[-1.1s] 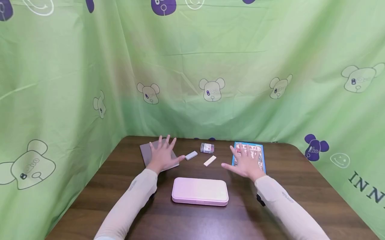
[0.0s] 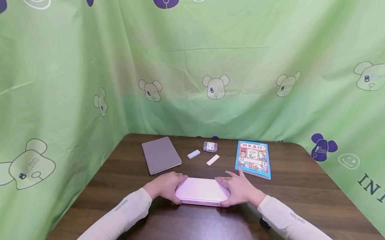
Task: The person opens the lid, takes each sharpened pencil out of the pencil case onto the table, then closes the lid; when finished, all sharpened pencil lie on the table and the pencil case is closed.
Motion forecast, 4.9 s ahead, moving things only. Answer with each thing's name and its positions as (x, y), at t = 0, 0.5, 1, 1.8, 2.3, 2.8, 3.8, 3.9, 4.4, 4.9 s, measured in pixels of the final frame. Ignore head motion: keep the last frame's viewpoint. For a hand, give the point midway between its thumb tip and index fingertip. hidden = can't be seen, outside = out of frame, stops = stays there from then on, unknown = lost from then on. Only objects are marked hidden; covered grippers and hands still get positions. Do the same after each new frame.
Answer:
pink pencil case: (203, 191) (203, 191) (203, 190) (204, 186) stops
black pencil: hidden hidden (205, 184) (205, 184) (205, 184) (205, 184) (209, 179) (212, 178) (230, 176) (246, 174)
left hand: (187, 191) (187, 190) (184, 185) (183, 183) stops
right hand: (220, 193) (222, 186) (224, 175) (229, 160) (231, 165) (227, 191) (233, 183) (235, 182) (253, 182) (273, 184)

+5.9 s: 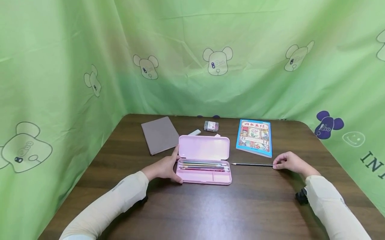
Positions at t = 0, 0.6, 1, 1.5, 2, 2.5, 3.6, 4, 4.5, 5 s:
dark blue pencil: hidden hidden hidden hidden hidden (204, 165) (204, 165) (205, 163) (213, 161) (221, 159)
right hand: (278, 169) (269, 162) (256, 160) (243, 161) (231, 162) (228, 169) (227, 170) (228, 168) (237, 162) (245, 161)

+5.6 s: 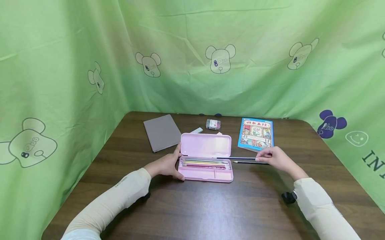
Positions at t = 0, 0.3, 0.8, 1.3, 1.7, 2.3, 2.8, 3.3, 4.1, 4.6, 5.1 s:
dark blue pencil: (236, 158) (244, 158) (251, 159) (258, 165) stops
right hand: (261, 162) (268, 163) (278, 164) (284, 168) (282, 170) (279, 168) (270, 164) (257, 162) (235, 165) (228, 168) (228, 168)

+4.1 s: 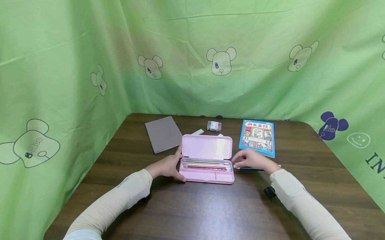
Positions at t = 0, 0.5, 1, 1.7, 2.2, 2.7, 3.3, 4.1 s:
yellow pencil: (206, 164) (206, 164) (207, 164) (215, 162) (226, 160) (234, 160) (247, 162) (261, 169)
right hand: (236, 166) (229, 169) (229, 169) (240, 163) (251, 163) (260, 163) (272, 167) (288, 174)

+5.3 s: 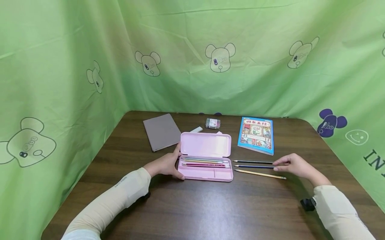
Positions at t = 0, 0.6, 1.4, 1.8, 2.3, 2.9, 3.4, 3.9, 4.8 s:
red patterned pencil: hidden hidden hidden hidden (206, 163) (206, 163) (207, 163) (210, 160) (230, 160)
right hand: (278, 170) (263, 165) (247, 163) (236, 163) (228, 166) (229, 168) (231, 168) (233, 162) (255, 164)

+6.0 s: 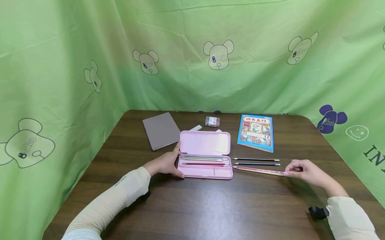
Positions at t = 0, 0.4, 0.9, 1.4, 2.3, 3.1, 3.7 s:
red patterned pencil: (260, 171) (261, 175) (260, 174) (259, 175) (254, 177) stops
right hand: (291, 176) (293, 180) (289, 179) (288, 178) (258, 162) (230, 163) (228, 167)

